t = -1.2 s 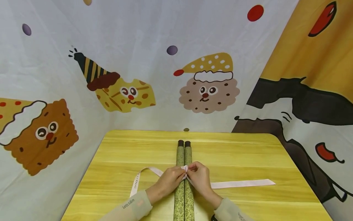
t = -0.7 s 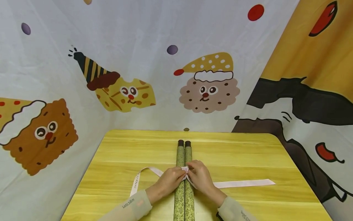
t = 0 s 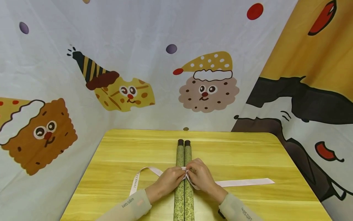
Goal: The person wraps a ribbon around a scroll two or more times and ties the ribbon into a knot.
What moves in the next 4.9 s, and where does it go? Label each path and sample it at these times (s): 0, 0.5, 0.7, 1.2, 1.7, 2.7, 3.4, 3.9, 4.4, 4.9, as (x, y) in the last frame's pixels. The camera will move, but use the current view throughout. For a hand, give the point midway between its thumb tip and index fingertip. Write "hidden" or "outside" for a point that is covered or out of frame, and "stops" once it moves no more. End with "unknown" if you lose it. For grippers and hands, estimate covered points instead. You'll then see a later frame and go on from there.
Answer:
left hand: (188, 174) (187, 174) (187, 174) (188, 174) (184, 178) (173, 175) (169, 171) (170, 167) (168, 165) (165, 166)
right hand: (187, 171) (186, 170) (186, 169) (184, 168) (186, 167) (196, 158) (203, 160) (202, 160) (204, 159) (208, 164)

